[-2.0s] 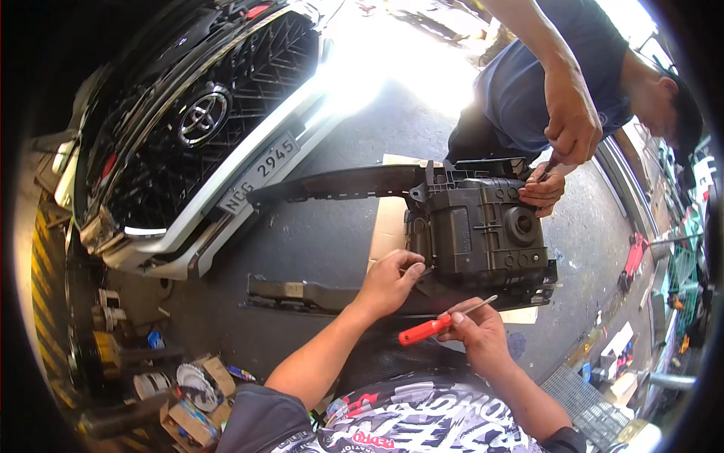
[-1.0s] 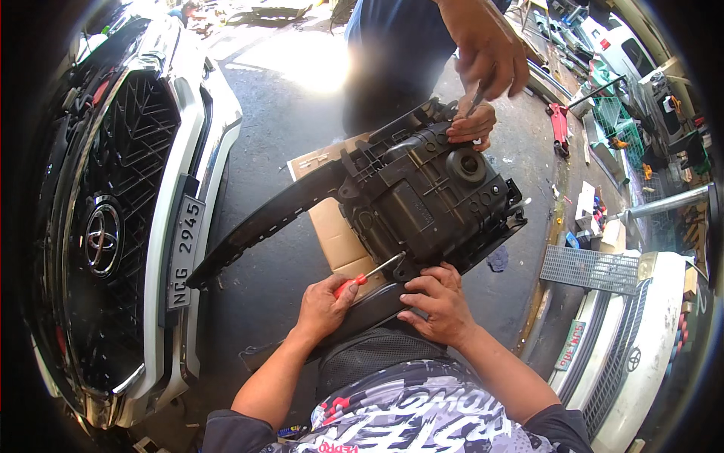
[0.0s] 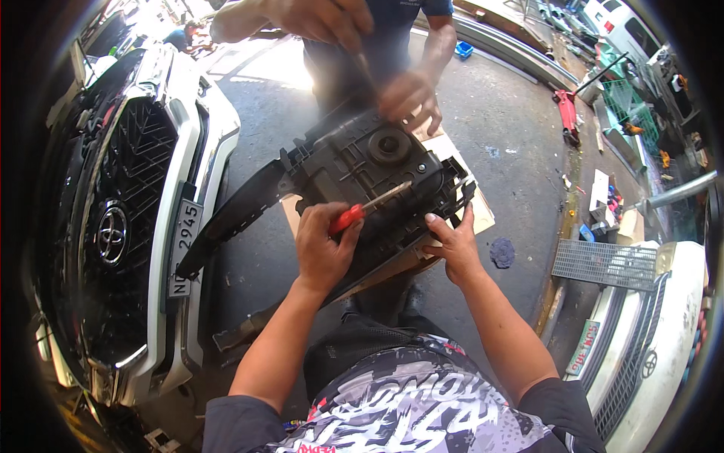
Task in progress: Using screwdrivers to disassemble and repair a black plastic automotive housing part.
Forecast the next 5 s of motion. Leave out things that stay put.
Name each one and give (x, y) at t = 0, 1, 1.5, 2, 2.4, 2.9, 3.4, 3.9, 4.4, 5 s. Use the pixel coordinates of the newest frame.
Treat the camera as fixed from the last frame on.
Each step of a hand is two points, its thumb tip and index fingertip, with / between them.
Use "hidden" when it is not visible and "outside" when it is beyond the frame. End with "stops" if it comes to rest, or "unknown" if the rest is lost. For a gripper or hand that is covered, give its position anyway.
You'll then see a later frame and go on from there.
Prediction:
red-handled screwdriver: (361, 211) (346, 199) (347, 200) (335, 225) (361, 314) (429, 286) (415, 274) (430, 288) (430, 286) (425, 276)
long black plastic side trim panel: (368, 272) (365, 267) (368, 264) (364, 272) (366, 274) (366, 274) (358, 275) (356, 275) (328, 289) (330, 290)
left hand: (359, 220)/(344, 209) (351, 204)/(333, 197) (351, 207)/(334, 200) (334, 233)/(318, 224) (365, 324)/(357, 316) (405, 271)/(411, 263) (397, 256)/(404, 247) (408, 254)/(415, 249) (403, 270)/(403, 249) (396, 246)/(397, 234)
right hand: (429, 214)/(464, 199) (412, 263)/(405, 217) (419, 266)/(410, 220) (415, 264)/(410, 220) (413, 302)/(396, 277) (429, 291)/(425, 289) (413, 279)/(412, 279) (442, 292)/(418, 296) (436, 285)/(423, 271) (418, 280)/(426, 278)

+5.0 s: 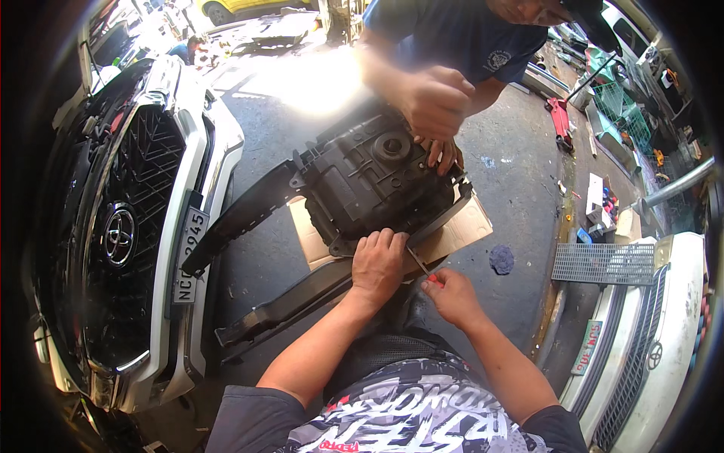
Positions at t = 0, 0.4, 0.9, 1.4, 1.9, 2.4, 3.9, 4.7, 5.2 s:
red-handled screwdriver: (430, 276) (427, 273) (427, 267) (451, 281) (443, 280) (440, 282) (531, 285) (555, 251) (419, 176)
black plastic console housing: (376, 181) (377, 178) (378, 182) (384, 183) (386, 184) (385, 184) (380, 189) (372, 193) (384, 198)
long black plastic side trim panel: (339, 290) (339, 289) (354, 281) (360, 281) (364, 279) (362, 281) (388, 250) (373, 273) (355, 282)
left hand: (402, 248)/(403, 236) (403, 245)/(404, 234) (428, 254)/(430, 255) (432, 247)/(437, 244) (426, 254)/(430, 247) (421, 254)/(424, 248) (318, 181)/(325, 171) (316, 123)/(320, 141) (339, 139)/(344, 152)
right hand: (423, 281)/(431, 279) (423, 281)/(434, 275) (424, 283)/(432, 269) (439, 268)/(440, 274) (435, 266)/(433, 275) (431, 268)/(431, 274) (530, 281)/(522, 276) (562, 245)/(563, 227) (426, 216)/(395, 164)

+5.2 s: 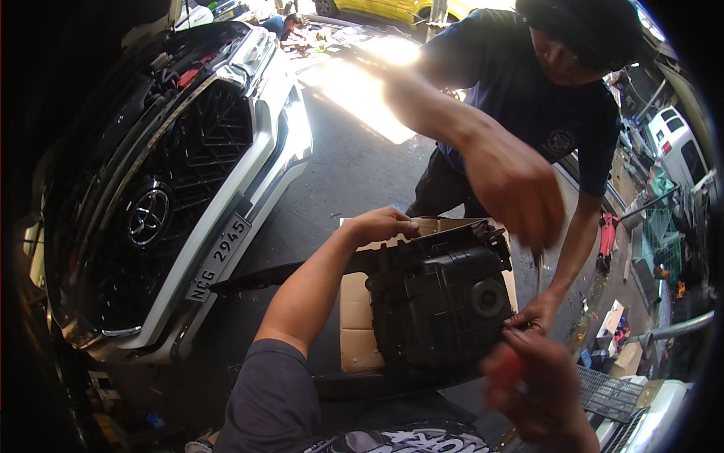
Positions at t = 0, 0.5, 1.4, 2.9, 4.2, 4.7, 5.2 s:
red-handled screwdriver: (507, 365) (536, 250) (513, 358) (464, 280) (492, 286) stops
long black plastic side trim panel: (390, 385) (368, 381) hidden (458, 380) (471, 383) (455, 387) (458, 385)
left hand: (420, 225)/(417, 235) (333, 233)/(343, 229) (504, 371)/(508, 353) (439, 326)/(403, 296) (441, 315)/(413, 288) (437, 321)/(405, 290) (453, 332)/(407, 300)
right hand: (494, 396)/(494, 348) (522, 269)/(513, 226) (513, 370)/(504, 361) (468, 287)/(475, 262) (501, 312)/(504, 295) (464, 395)/(458, 375) (472, 400)/(462, 383)

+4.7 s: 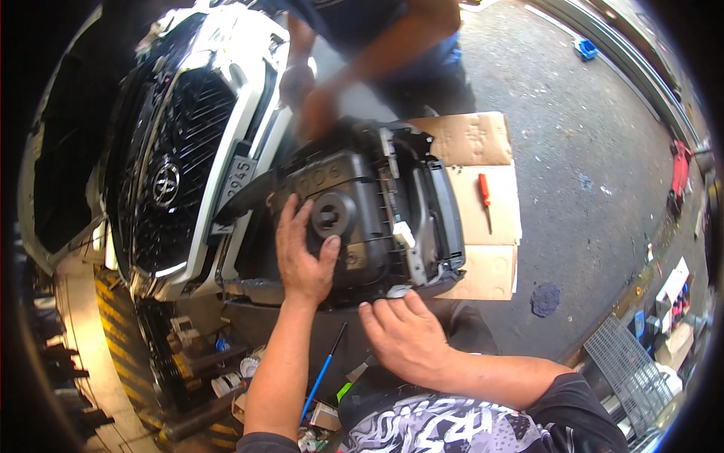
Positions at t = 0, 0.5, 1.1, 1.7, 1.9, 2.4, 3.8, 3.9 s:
red-handled screwdriver: (486, 202) (486, 202) (486, 202) (486, 202) (486, 202) (486, 202) (496, 261) (496, 260)
black plastic console housing: (356, 221) (367, 221) (384, 210) (388, 212) (389, 209) (383, 218) (348, 253) (348, 252)
long black plastic side trim panel: (345, 317) (358, 316) (442, 297) (442, 292) (441, 295) (436, 300) (398, 350) (399, 349)
left hand: (340, 237)/(308, 203) (343, 252)/(305, 213) (320, 263)/(284, 218) (297, 261)/(266, 216) (289, 258)/(261, 214) (289, 266)/(261, 218) (250, 285)/(232, 257) (250, 285)/(233, 257)
right hand: (377, 332)/(367, 305) (381, 341)/(375, 316) (414, 383)/(399, 364) (454, 320)/(454, 292) (456, 320)/(455, 294) (482, 241)/(484, 226) (506, 276)/(502, 264) (506, 275)/(502, 264)

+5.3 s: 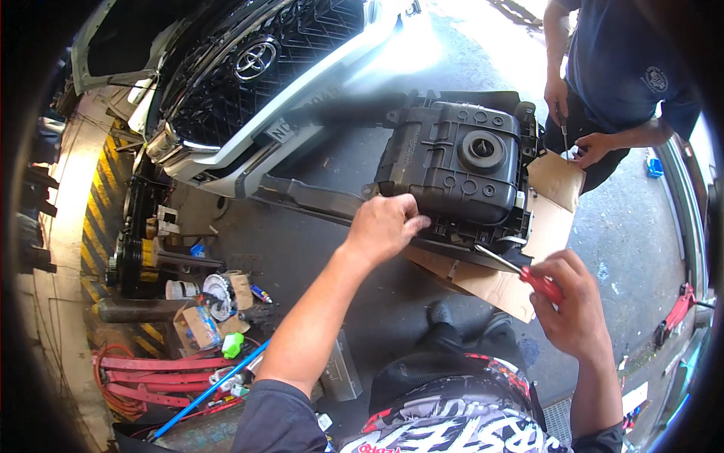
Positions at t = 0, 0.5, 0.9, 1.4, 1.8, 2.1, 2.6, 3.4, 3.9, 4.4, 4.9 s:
red-handled screwdriver: (526, 274) (468, 245) (519, 242) (533, 230) (501, 231) (496, 231) (487, 232) (515, 262) (498, 251) (490, 247) (484, 234)
long black plastic side trim panel: (436, 248) (435, 246) (453, 252) (385, 233) (379, 239) (381, 242) (389, 253) (394, 254) (394, 252) (391, 254) (393, 245)
left hand: (424, 219)/(407, 217) (443, 209)/(430, 211) (446, 224)/(439, 217) (479, 243)/(463, 239) (478, 256)/(475, 247) (475, 278)/(481, 259) (469, 277)/(480, 268) (466, 284)/(476, 272) (468, 281)/(476, 271) (465, 281)/(476, 271) (464, 275)/(470, 270)
right hand: (539, 292)/(537, 268) (494, 247)/(499, 235) (538, 250)/(556, 223) (584, 252)/(599, 212) (524, 266)/(530, 239) (530, 229)/(529, 205) (505, 271)/(497, 247) (544, 304)/(535, 306) (522, 304)/(519, 289) (472, 308)/(482, 274) (446, 284)/(441, 258)

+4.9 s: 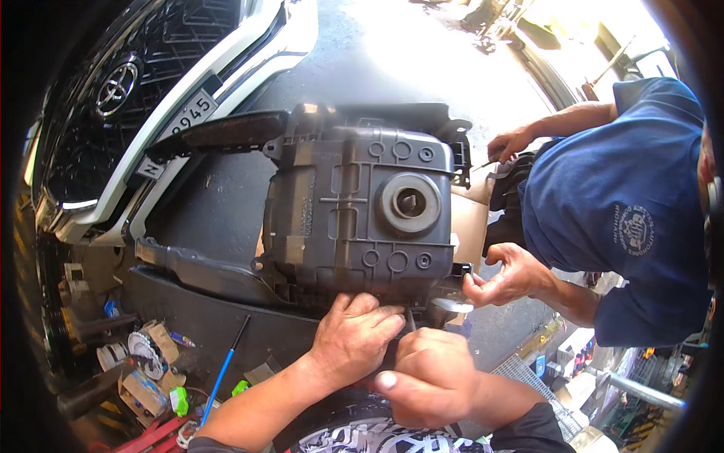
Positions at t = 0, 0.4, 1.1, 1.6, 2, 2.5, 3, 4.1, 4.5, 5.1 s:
red-handled screwdriver: (414, 328) hidden hidden (421, 333) (421, 326) (420, 318) (426, 319) hidden hidden hidden
long black plastic side trim panel: (300, 317) (294, 315) (294, 316) (301, 315) (307, 314) (305, 310) (310, 316) (298, 328) (331, 336) (319, 323)
left hand: (388, 332)/(393, 325) (392, 326)/(406, 299) (385, 326)/(392, 323) (395, 326)/(398, 320) (398, 327)/(400, 325) (394, 324)/(402, 318) (398, 325)/(402, 320) (373, 363)/(379, 355) (287, 366)/(279, 333) (246, 347)/(242, 317)
right hand: (379, 384)/(371, 380) (372, 301)/(345, 281) (436, 348)/(410, 320) (437, 362)/(436, 357) (431, 358)/(423, 344) (476, 304)/(450, 286) (501, 317)/(474, 301) (483, 365)/(475, 344) (430, 358)/(429, 335) (468, 346)/(458, 327)

